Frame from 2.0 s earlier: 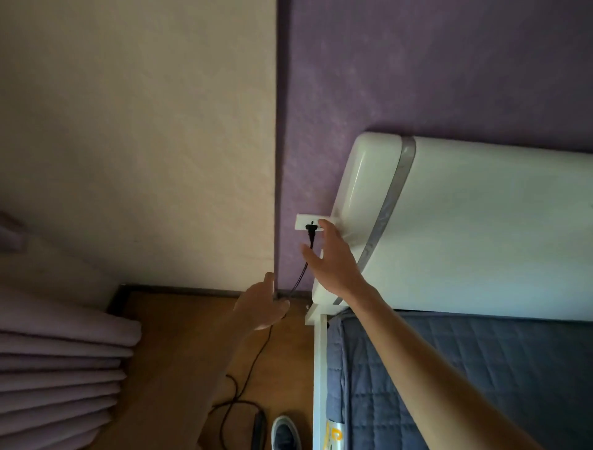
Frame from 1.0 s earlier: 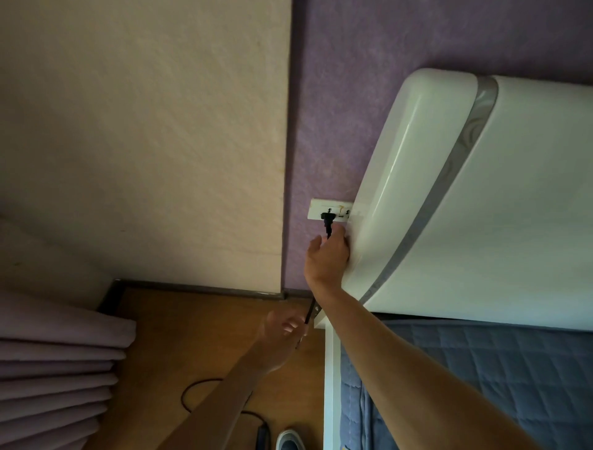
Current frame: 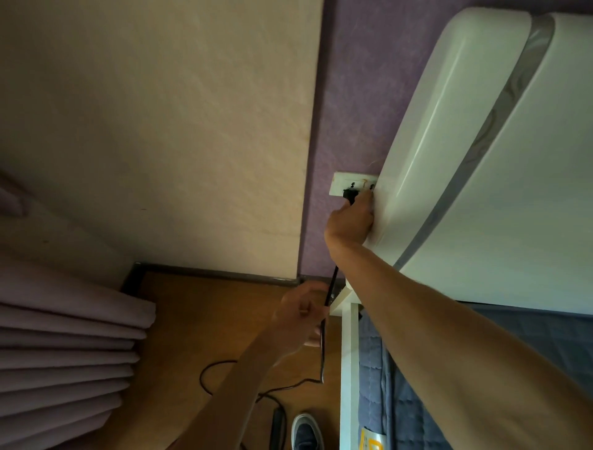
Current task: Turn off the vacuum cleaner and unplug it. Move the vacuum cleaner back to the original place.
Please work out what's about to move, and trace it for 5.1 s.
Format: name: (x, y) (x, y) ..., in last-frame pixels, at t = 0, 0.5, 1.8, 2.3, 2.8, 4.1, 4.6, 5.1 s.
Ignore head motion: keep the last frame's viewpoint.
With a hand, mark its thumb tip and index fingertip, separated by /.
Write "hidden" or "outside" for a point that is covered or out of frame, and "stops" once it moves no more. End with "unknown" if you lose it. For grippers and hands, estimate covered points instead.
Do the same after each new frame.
black power plug with cord: (350, 196) (262, 200) outside outside outside outside outside outside
left hand: (323, 308)/(330, 298) (283, 327)/(279, 335) outside outside outside outside outside outside
right hand: (350, 204)/(360, 195) (266, 206)/(270, 204) outside outside outside outside outside outside

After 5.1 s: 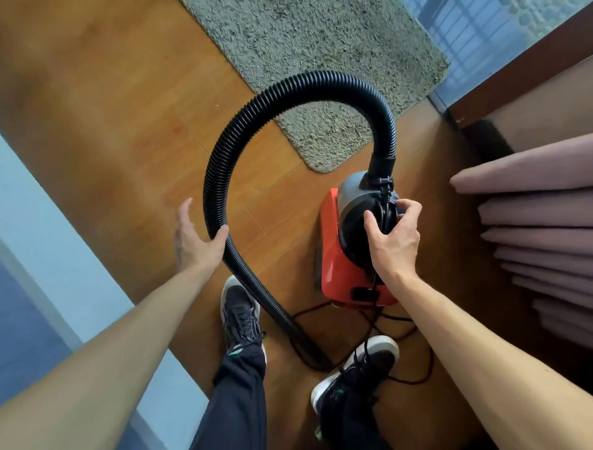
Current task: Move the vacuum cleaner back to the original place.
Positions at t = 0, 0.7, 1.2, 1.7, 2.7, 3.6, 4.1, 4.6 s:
black power plug with cord: (385, 193) (378, 182) outside hidden hidden hidden hidden hidden
red vacuum cleaner with black hose: (359, 243) (356, 238) (369, 162) hidden hidden hidden hidden hidden
left hand: (225, 224)/(188, 198) (203, 208)/(185, 190) outside unknown
right hand: (368, 210)/(393, 202) (370, 196)/(391, 199) outside unknown

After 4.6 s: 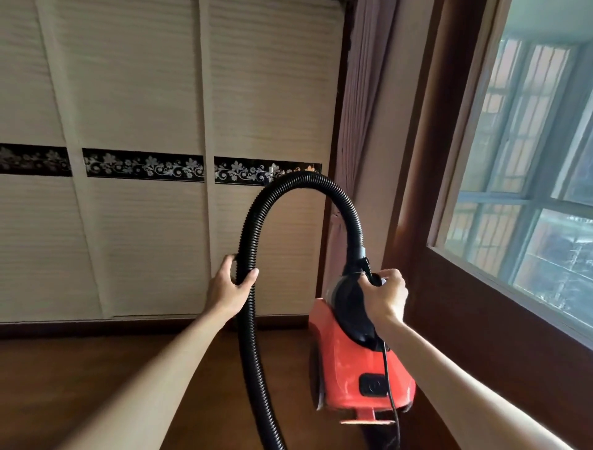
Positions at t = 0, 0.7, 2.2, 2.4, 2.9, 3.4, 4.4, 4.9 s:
black power plug with cord: (366, 266) (338, 238) (320, 208) (324, 208) (331, 215) (339, 228) (335, 263) (325, 276)
red vacuum cleaner with black hose: (359, 348) (338, 289) (313, 233) (316, 231) (318, 232) (319, 241) (316, 272) (305, 278)
left hand: (257, 269)/(243, 261) (262, 242)/(252, 241) (276, 205)/(271, 202) (282, 203)/(278, 200) (298, 204)/(297, 201) (317, 214)/(318, 212) (317, 246)/(319, 244) (311, 258)/(315, 256)
right hand: (364, 272)/(377, 275) (339, 243)/(346, 245) (319, 210)/(323, 214) (322, 209)/(327, 213) (329, 216)/(333, 218) (337, 229)/(340, 231) (332, 263)/(336, 267) (321, 275)/(324, 280)

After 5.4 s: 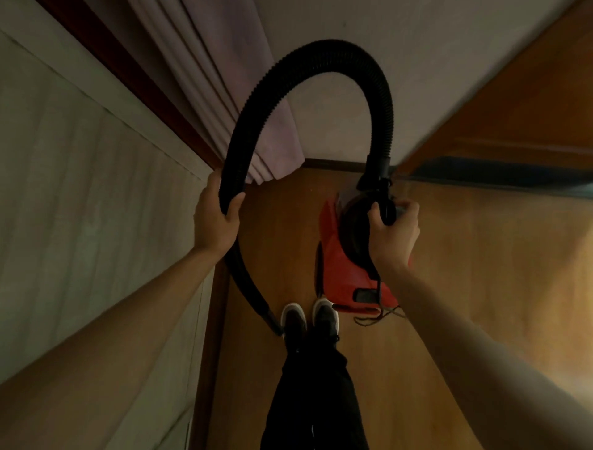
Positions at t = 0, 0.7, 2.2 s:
black power plug with cord: (385, 187) (349, 207) (332, 199)
red vacuum cleaner with black hose: (359, 251) (334, 245) (320, 232)
left hand: (241, 188)/(231, 169) (254, 214)/(246, 201) (268, 208)/(256, 196)
right hand: (379, 202)/(394, 200) (343, 218)/(353, 218) (326, 209)/(335, 208)

